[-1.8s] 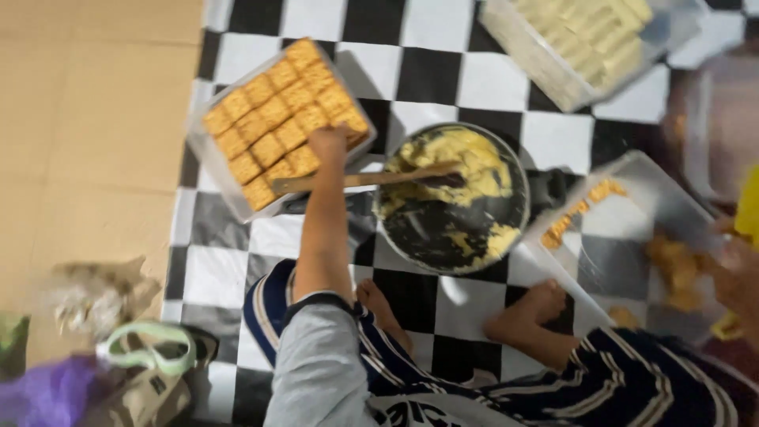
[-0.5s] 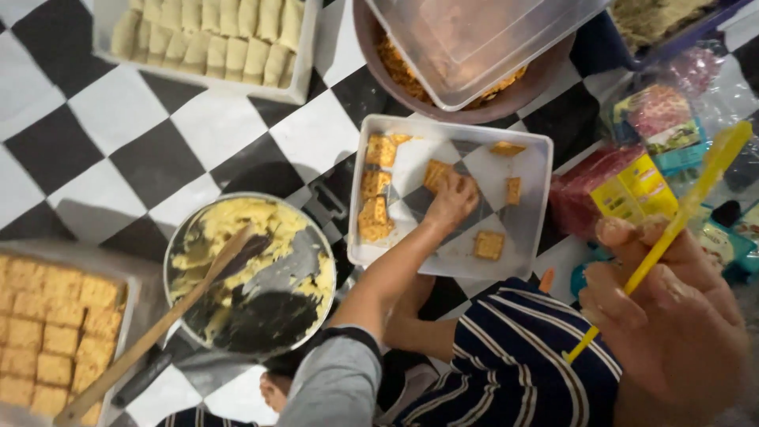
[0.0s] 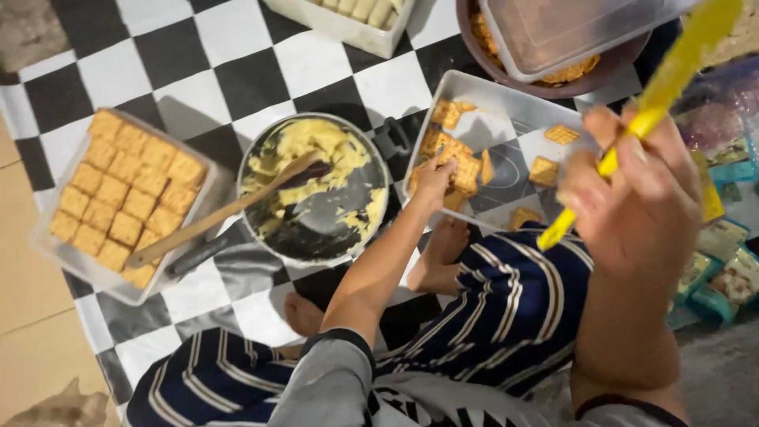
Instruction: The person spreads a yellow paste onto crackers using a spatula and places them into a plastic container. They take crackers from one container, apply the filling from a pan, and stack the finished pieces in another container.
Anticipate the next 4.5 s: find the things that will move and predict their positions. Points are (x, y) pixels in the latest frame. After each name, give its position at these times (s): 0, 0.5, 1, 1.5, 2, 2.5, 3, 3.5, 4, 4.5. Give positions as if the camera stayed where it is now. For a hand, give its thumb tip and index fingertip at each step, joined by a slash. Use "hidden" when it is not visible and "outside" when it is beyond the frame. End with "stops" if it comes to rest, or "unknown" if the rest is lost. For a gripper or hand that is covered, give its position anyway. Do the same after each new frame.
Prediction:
yellow plastic spatula: (646, 119) (484, 117) (336, 182) (332, 188) (317, 200) (315, 200) (301, 200) (296, 216) (267, 252) (281, 240)
square cracker (sandwich base): (448, 159) (438, 157) (257, 242) (280, 245) (273, 246) (253, 240) (276, 217) (275, 225) stops
left hand: (456, 160)/(439, 154) (435, 155)/(432, 165) (243, 250)/(241, 242) (271, 250)/(275, 248) (263, 250)/(268, 251) (246, 245)/(246, 243) (289, 238)/(269, 205) (280, 247)/(265, 207) (287, 244)/(280, 209) (285, 246)/(282, 212)
right hand: (618, 156)/(620, 141) (488, 124)/(487, 122) (336, 183)/(338, 180) (334, 190)/(338, 181) (313, 200)/(323, 202) (315, 201)/(328, 202) (328, 215)/(313, 200) (326, 225)/(322, 221) (286, 248)/(294, 254) (301, 242)/(298, 245)

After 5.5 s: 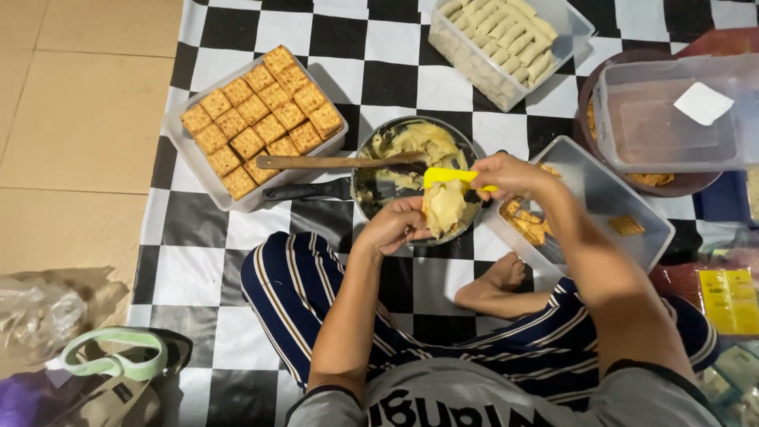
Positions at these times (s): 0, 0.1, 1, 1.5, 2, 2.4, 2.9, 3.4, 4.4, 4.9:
yellow plastic spatula: (460, 177) (466, 176) (468, 171) (451, 193) (449, 176) (427, 200) (385, 210) (392, 189) (427, 170) (429, 230)
square cracker (sandwich base): (442, 209) (445, 209) (424, 180) (416, 169) (410, 164) (365, 159) (346, 167) (342, 164) (384, 158) (388, 169)
left hand: (424, 226)/(441, 206) (426, 228)/(442, 209) (410, 201)/(416, 162) (395, 176)/(400, 156) (390, 172)/(394, 152) (344, 169)/(343, 147) (325, 180)/(327, 165) (324, 177)/(326, 165) (365, 168)/(369, 154) (369, 173)/(372, 161)
right hand: (475, 184)/(472, 188) (482, 180)/(479, 184) (476, 202)/(476, 196) (470, 191)/(465, 192) (464, 197)/(465, 196) (432, 201)/(439, 208) (384, 209)/(393, 224) (401, 188)/(401, 193) (433, 184)/(436, 184) (543, 172)/(550, 164)

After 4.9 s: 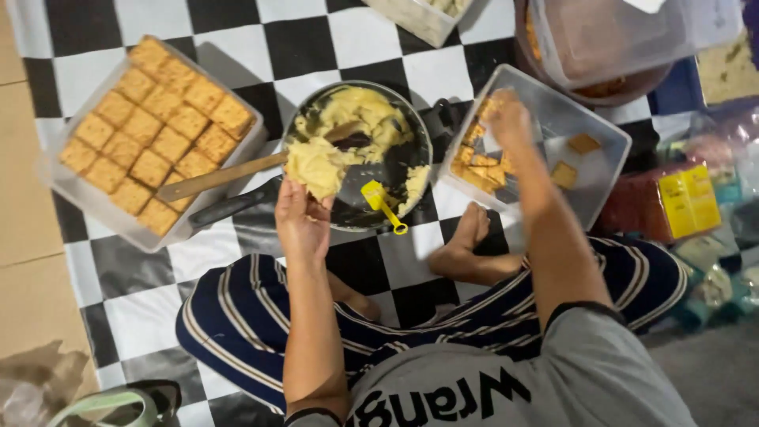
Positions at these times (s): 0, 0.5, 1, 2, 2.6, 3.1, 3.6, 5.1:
yellow plastic spatula: (381, 203) (381, 203) (381, 203) (381, 203) (381, 203) (381, 203) (381, 203) (391, 159)
square cracker (sandwich base): (315, 167) (335, 161) (359, 166) (348, 171) (357, 185) (352, 185) (353, 189) (336, 182)
square cracker (sandwich top): hidden (506, 164) (502, 117) (354, 177) (361, 193) (354, 192) (356, 196) (343, 186)
left hand: (294, 180)/(296, 161) (314, 171)/(316, 152) (338, 178)/(342, 162) (362, 194)/(341, 173) (368, 201)/(343, 176) (369, 203)/(343, 181) (370, 201)/(347, 185) (352, 190)/(333, 179)
right hand: (491, 111)/(498, 100) (476, 181)/(483, 175) (515, 123)/(520, 125) (378, 186)/(385, 179) (379, 203)/(377, 171) (369, 206)/(368, 178) (367, 205)/(368, 185) (398, 175)/(405, 177)

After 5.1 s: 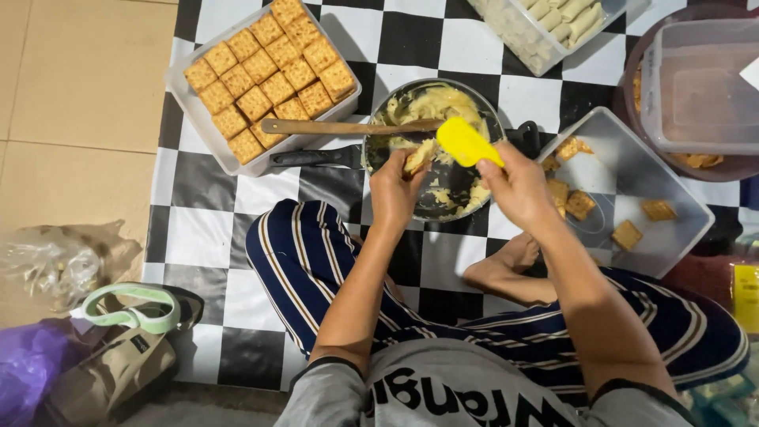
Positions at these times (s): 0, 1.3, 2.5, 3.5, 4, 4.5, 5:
yellow plastic spatula: (477, 149) (465, 158) (477, 152) (468, 160) (471, 158) (492, 146) (455, 170)
square cracker (sandwich base): (417, 157) (423, 165) (422, 158) (428, 166) (428, 165) (423, 158) (421, 174)
square cracker (sandwich top): (422, 163) (426, 170) (425, 164) (430, 170) (430, 169) (423, 165) (422, 179)
right hand: (478, 166)/(484, 171) (465, 164)/(487, 165) (473, 157)/(492, 170) (464, 168)/(482, 180) (470, 164)/(487, 169) (489, 150)/(504, 159) (456, 178)/(477, 175)

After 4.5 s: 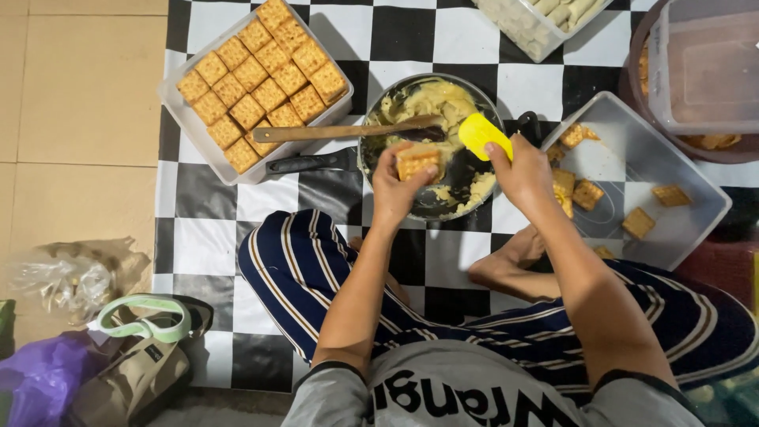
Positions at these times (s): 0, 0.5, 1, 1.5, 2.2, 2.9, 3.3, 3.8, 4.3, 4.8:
yellow plastic spatula: (490, 141) (451, 170) (486, 144) (466, 158) (466, 162) (491, 147) (462, 163) (482, 158) (482, 148) (465, 175)
square cracker (sandwich base): (419, 159) (417, 175) (414, 158) (422, 169) (422, 169) (423, 164) (421, 171) (426, 166) (405, 165) (405, 165)
square cracker (sandwich top): (419, 166) (418, 180) (417, 163) (424, 174) (424, 174) (426, 168) (423, 175) (428, 171) (402, 164) (400, 162)
left hand: (437, 173)/(408, 144) (435, 172)/(424, 162) (426, 169)/(413, 156) (438, 177)/(423, 157) (438, 175)/(427, 159) (433, 173)/(417, 156) (435, 175)/(423, 157) (442, 175)/(427, 158) (405, 154)/(405, 159) (402, 150)/(406, 165)
right hand: (487, 146)/(504, 153) (452, 178)/(475, 174) (486, 150)/(504, 158) (459, 165)/(482, 171) (459, 168)/(481, 173) (488, 152)/(504, 157) (456, 169)/(477, 175) (480, 162)/(497, 169) (477, 155)/(495, 163) (459, 179)/(484, 181)

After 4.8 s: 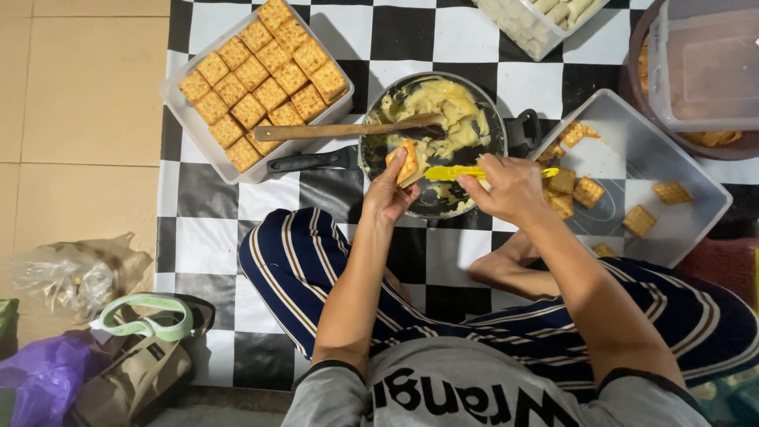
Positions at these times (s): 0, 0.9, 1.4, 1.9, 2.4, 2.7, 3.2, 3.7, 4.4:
yellow plastic spatula: (467, 173) (470, 159) (478, 149) (483, 150) (481, 157) (480, 163) (493, 130) (465, 147) (497, 171)
square cracker (sandwich base): (407, 164) (417, 172) (421, 172) (422, 164) (429, 169) (435, 176) (434, 164) (427, 161) (400, 154)
square cracker (sandwich top): (402, 161) (414, 170) (418, 171) (421, 170) (428, 176) (434, 183) (434, 170) (429, 166) (399, 154)
left hand: (404, 149)/(408, 164) (420, 158)/(420, 168) (424, 161)/(424, 168) (440, 170)/(425, 154) (451, 185)/(436, 159) (447, 193)/(437, 168) (441, 178)/(430, 156) (438, 170)/(427, 153) (410, 154)/(392, 150)
right hand: (461, 178)/(487, 180) (468, 166)/(488, 165) (471, 153)/(492, 158) (476, 152)/(493, 165) (475, 159)/(495, 170) (476, 163)/(495, 174) (492, 136)/(505, 145) (465, 153)/(480, 164) (502, 170)/(504, 185)

